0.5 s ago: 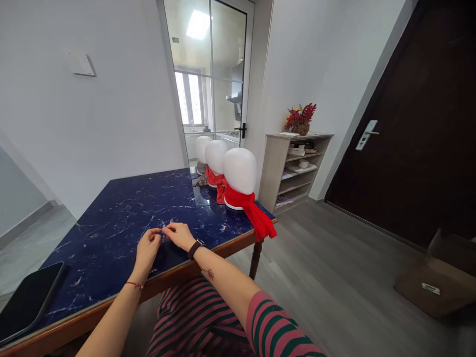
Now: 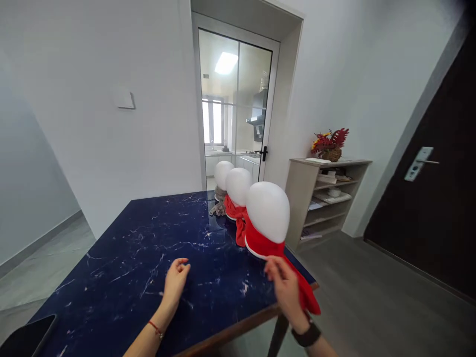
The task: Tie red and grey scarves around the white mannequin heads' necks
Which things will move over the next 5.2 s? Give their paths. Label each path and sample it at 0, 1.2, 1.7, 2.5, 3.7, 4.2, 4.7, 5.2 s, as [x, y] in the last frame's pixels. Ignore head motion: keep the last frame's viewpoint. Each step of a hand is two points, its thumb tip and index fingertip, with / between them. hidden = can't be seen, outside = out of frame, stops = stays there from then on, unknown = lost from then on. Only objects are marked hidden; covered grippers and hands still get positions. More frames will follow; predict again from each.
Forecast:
white mannequin head: [267, 216] [232, 211] [175, 207] stops
bright red scarf: [274, 254] [226, 258] [183, 256] stops
left hand: [192, 263]/[189, 261] [215, 248]/[212, 229] [169, 235]/[163, 223] [163, 243]/[165, 239] [172, 247]/[173, 245] stops
right hand: [270, 261]/[265, 260] [233, 232]/[234, 228] [187, 221]/[188, 218] [200, 226]/[201, 225] [185, 246]/[179, 240] stops

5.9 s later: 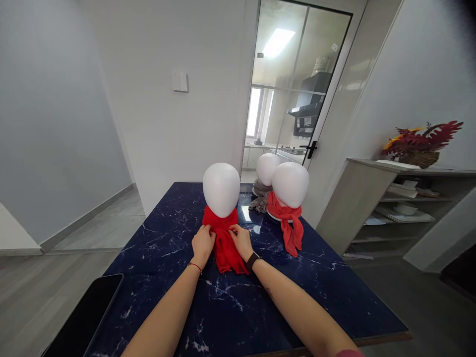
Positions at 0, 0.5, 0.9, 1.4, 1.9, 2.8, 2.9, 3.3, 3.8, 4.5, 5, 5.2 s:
bright red scarf: [224, 238] [225, 237] [225, 235] [223, 232] [224, 230] [219, 229] [220, 229] [224, 230] [221, 227] stops
left hand: [211, 232]/[214, 233] [218, 232]/[219, 230] [215, 235]/[217, 234] [210, 236]/[215, 229] [217, 233]/[218, 233] [190, 224]/[192, 226] [188, 221]/[193, 226] [223, 233]/[226, 231] [197, 223]/[189, 220] [198, 228]/[198, 220] [115, 304]/[78, 296] [106, 305]/[68, 295]
right hand: [231, 231]/[228, 230] [229, 229]/[226, 228] [231, 229]/[229, 230] [234, 227]/[232, 229] [234, 226]/[232, 229] [240, 222]/[238, 224] [242, 221]/[240, 223] [238, 224]/[242, 221] [255, 218]/[257, 214] [250, 224]/[250, 220] stops

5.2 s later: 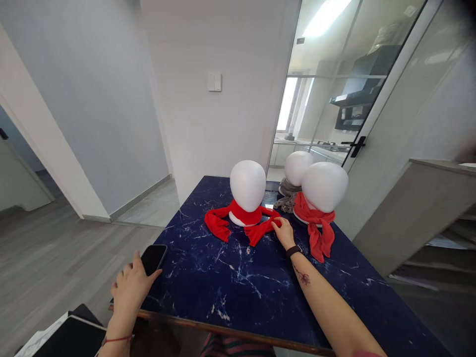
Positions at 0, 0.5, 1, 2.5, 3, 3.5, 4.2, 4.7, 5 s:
left hand: [157, 265]/[135, 252] [158, 265]/[138, 252] [181, 252]/[167, 235] [241, 225]/[244, 222] [235, 224]/[231, 220] [232, 225]/[229, 218] [238, 224]/[237, 212] [237, 223]/[235, 224] [231, 220]/[233, 215]
right hand: [273, 222]/[273, 220] [272, 222]/[272, 220] [273, 219]/[275, 214] [254, 224]/[252, 222] [253, 223]/[255, 224] [250, 225]/[250, 229] [249, 225]/[246, 223] [261, 217]/[261, 210] [262, 213]/[260, 210]

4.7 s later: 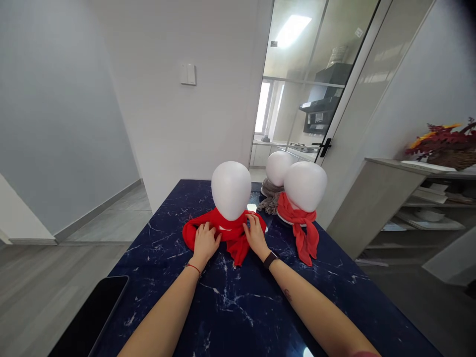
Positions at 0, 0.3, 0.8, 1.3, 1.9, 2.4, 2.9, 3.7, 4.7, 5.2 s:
white mannequin head: [231, 192] [231, 192] [231, 192] [231, 192] [231, 192] [231, 192] [231, 192] [231, 192] [251, 184] [243, 182]
bright red scarf: [227, 232] [227, 232] [228, 232] [227, 232] [224, 230] [226, 233] [225, 233] [224, 236] [224, 222] [223, 230]
left hand: [220, 233]/[217, 234] [213, 230]/[215, 224] [210, 233]/[216, 220] [210, 228]/[216, 224] [193, 230]/[195, 224] [214, 232]/[219, 221] [221, 231]/[226, 230] [215, 233]/[211, 226] [217, 229]/[217, 234] [214, 223]/[217, 222]
right hand: [246, 223]/[245, 215] [247, 219]/[244, 215] [247, 215]/[242, 212] [243, 216]/[242, 212] [250, 218]/[247, 216] [242, 220]/[239, 218] [234, 226]/[232, 230] [238, 222]/[239, 215] [240, 197]/[238, 196] [227, 209]/[234, 202]

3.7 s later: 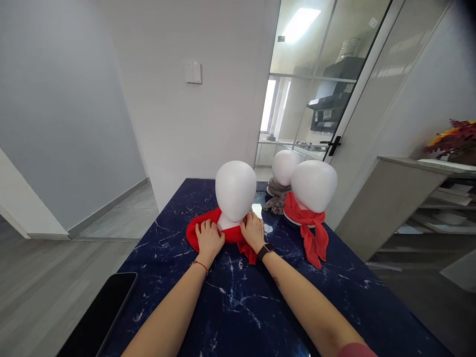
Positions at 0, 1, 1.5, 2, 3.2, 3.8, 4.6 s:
white mannequin head: [235, 194] [258, 183] [249, 181] [261, 172] [255, 175] [201, 167] [194, 171]
bright red scarf: [229, 235] [228, 221] [227, 231] [228, 226] [228, 237] [224, 235] [233, 233]
left hand: [221, 231]/[216, 225] [222, 228]/[222, 233] [220, 222]/[223, 221] [204, 221]/[205, 218] [220, 244]/[214, 225] [210, 248]/[218, 238] [211, 242]/[214, 228]
right hand: [244, 221]/[245, 214] [246, 196]/[243, 195] [233, 208]/[239, 201] [257, 188]/[252, 186] [237, 203]/[242, 195] [192, 185]/[210, 177] [233, 226]/[236, 213]

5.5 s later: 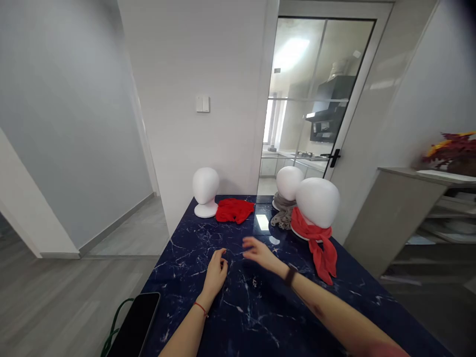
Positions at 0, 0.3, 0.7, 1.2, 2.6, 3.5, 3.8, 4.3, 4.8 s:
white mannequin head: [317, 204] [317, 204] [317, 204] [317, 203] [234, 212] stops
coral red scarf: [316, 239] [316, 239] [316, 239] [310, 241] [242, 253] [241, 252] [240, 252] [238, 245] [237, 247]
left hand: [225, 261]/[228, 251] [230, 263]/[235, 261] [230, 263]/[233, 262] [235, 265]/[240, 264] [233, 243]/[222, 228] [228, 250]/[224, 231] [227, 251]/[230, 246] [234, 255]/[240, 253] [235, 257]/[240, 251]
right hand: [245, 252]/[244, 240] [321, 295]/[316, 289] [333, 239]/[336, 233] [322, 229]/[325, 228] [249, 244]/[247, 232] [245, 242]/[250, 233] [249, 238]/[253, 235] [239, 255]/[237, 255] [246, 249]/[239, 249]

